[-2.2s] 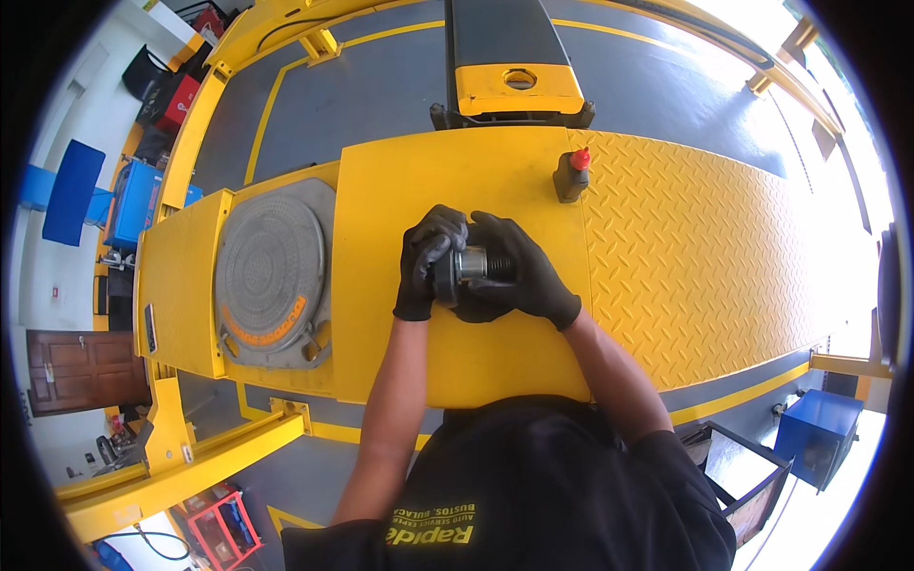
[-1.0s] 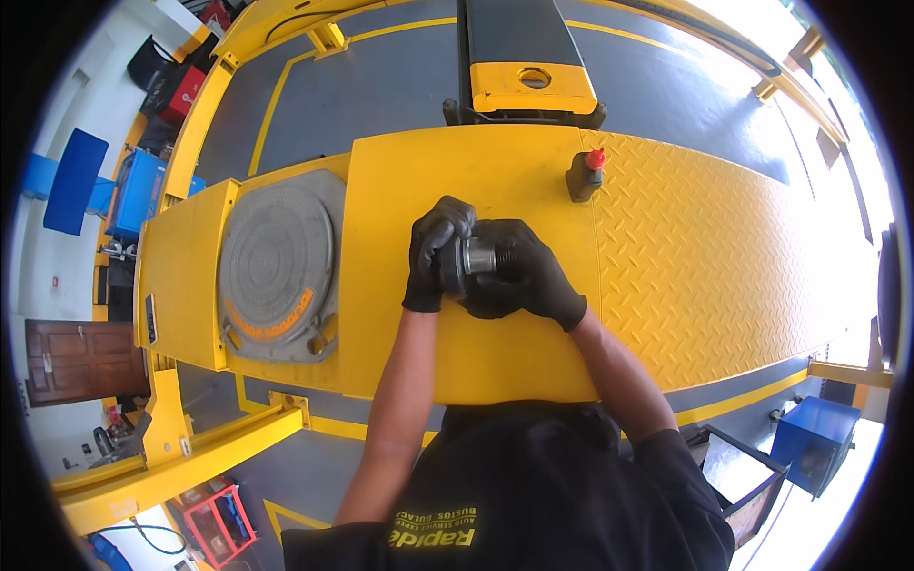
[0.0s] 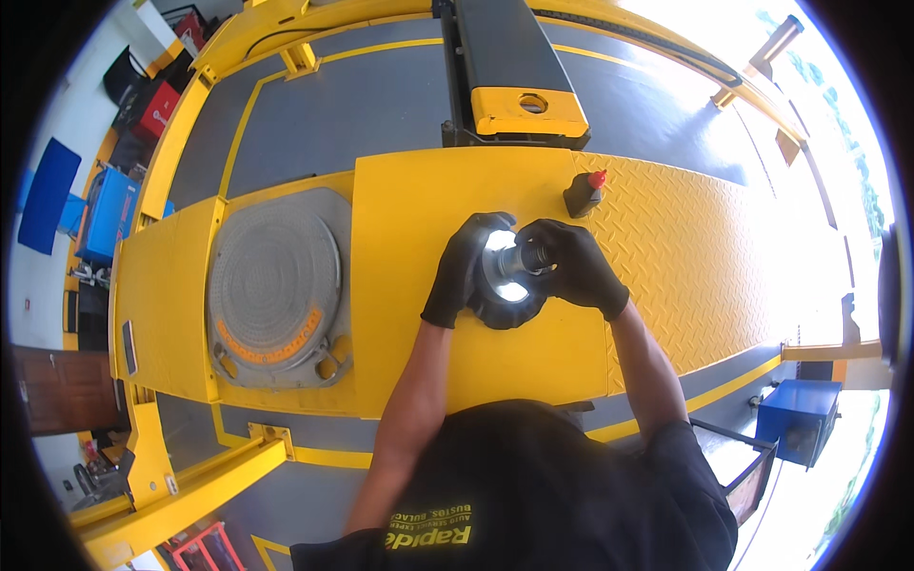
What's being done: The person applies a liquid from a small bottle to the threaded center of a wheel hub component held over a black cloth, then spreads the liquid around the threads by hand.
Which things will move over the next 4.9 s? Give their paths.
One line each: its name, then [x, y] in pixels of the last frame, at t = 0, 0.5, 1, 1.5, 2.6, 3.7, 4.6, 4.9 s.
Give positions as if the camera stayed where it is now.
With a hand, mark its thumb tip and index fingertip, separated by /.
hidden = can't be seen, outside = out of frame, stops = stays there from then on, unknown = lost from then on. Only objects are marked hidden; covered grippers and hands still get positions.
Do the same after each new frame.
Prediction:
small dark bottle with red cap: [584, 194] [584, 194] [584, 194] [584, 194] [573, 234] [582, 240] [585, 247] [591, 232]
left hand: [488, 230]/[504, 228] [467, 229]/[502, 229] [439, 229]/[478, 230] [438, 227]/[482, 232] [517, 266]/[518, 271] [527, 274]/[522, 276] stops
right hand: [524, 277]/[521, 240] [496, 277]/[519, 209] [502, 268]/[513, 209] [570, 223]/[540, 215] [554, 250]/[560, 231] [582, 253]/[588, 232] [589, 259]/[595, 230] [590, 242]/[587, 231]

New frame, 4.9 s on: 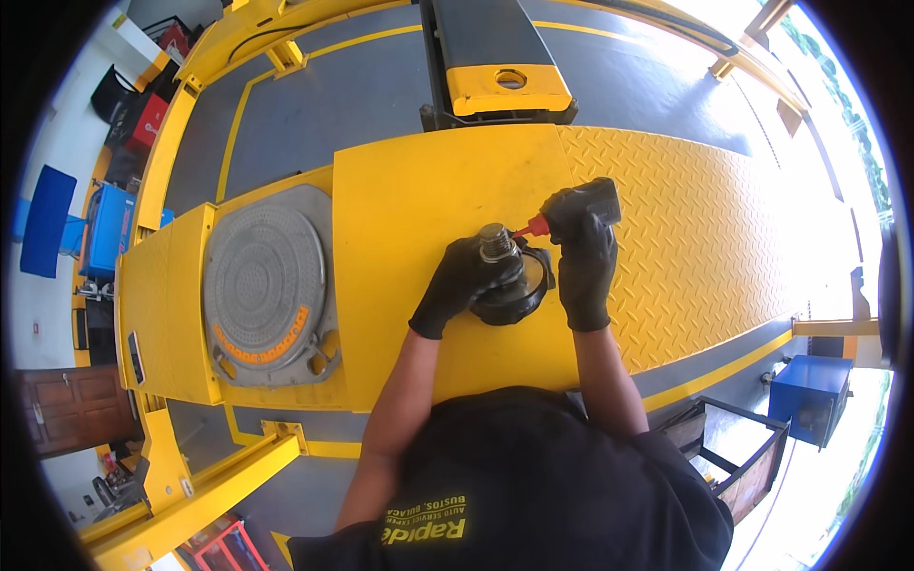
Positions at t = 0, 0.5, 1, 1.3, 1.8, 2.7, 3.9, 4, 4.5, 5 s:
metal hub with threaded shaft: [500, 256] [480, 244] [480, 246] [478, 244] [480, 242] [479, 242] [470, 243] [479, 239] stops
small dark bottle with red cap: [578, 208] [585, 193] [578, 176] stops
left hand: [516, 260]/[511, 252] [500, 250]/[487, 223] [491, 248]/[478, 215] [428, 223]/[472, 218] [420, 213]/[472, 216] [409, 211]/[465, 211] [377, 219]/[436, 214] [431, 207]/[481, 210] [429, 209]/[475, 209] [500, 252]/[481, 217]
right hand: [580, 219]/[576, 207] [606, 188]/[585, 179] [585, 183]/[561, 188] [481, 251]/[511, 187] [502, 238]/[508, 192] [484, 247]/[499, 189] [484, 249]/[494, 192] [482, 246]/[492, 193] [475, 254]/[491, 193] [503, 280]/[503, 208]

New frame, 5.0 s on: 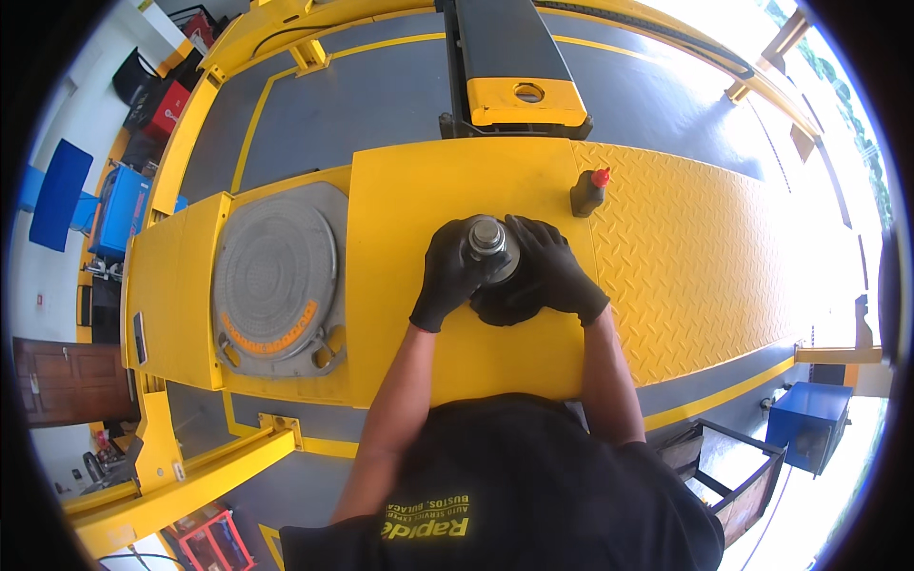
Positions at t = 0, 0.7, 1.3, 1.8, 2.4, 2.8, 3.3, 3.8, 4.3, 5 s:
left hand: [507, 261]/[491, 226] [518, 260]/[504, 222] [436, 218]/[486, 223] [439, 228]/[469, 223] [406, 223]/[448, 234] [402, 225]/[452, 225] [432, 235]/[468, 238] [442, 232]/[475, 234] [401, 223]/[456, 229] [433, 233]/[473, 235]
right hand: [509, 288]/[513, 218] [503, 290]/[514, 206] [513, 251]/[533, 195] [485, 269]/[506, 198] [514, 250]/[528, 196] [518, 253]/[540, 190] [496, 259]/[518, 191] [486, 258]/[507, 193] [499, 262]/[522, 195] [476, 268]/[503, 196]

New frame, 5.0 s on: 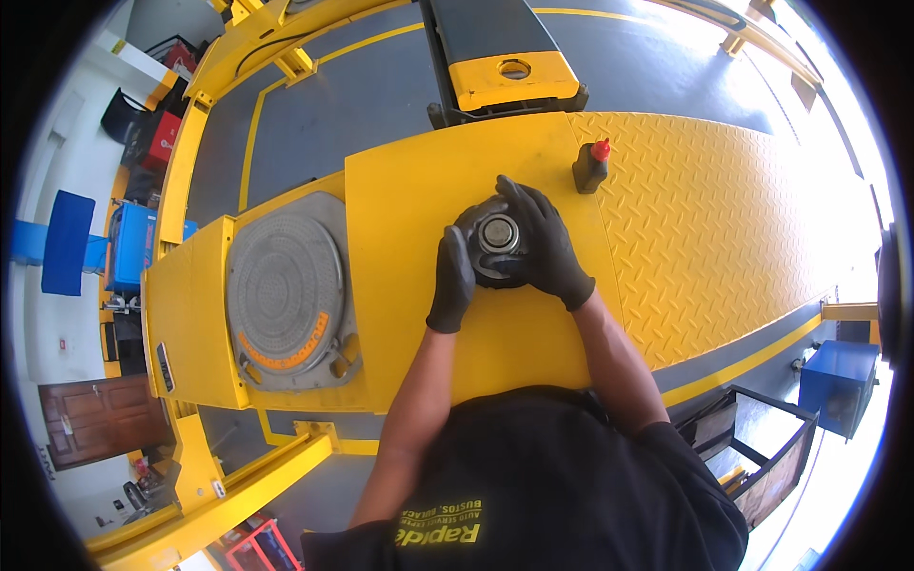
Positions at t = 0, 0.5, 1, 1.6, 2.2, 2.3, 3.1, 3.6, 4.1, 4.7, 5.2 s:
left hand: [437, 228]/[480, 224] [426, 222]/[472, 216] [401, 222]/[459, 216] [430, 214]/[486, 199] [412, 224]/[467, 220] [402, 228]/[464, 232] [395, 231]/[456, 217] [403, 225]/[464, 213] [440, 224]/[479, 216] [398, 220]/[453, 225] [398, 227]/[452, 223]
right hand: [486, 259]/[506, 181] [502, 248]/[521, 175] [522, 230]/[549, 165] [513, 249]/[538, 174] [508, 241]/[527, 172] [543, 213]/[565, 160] [527, 226]/[544, 169] [521, 244]/[538, 178] [500, 256]/[519, 182] [506, 251]/[517, 188] [519, 233]/[548, 170]

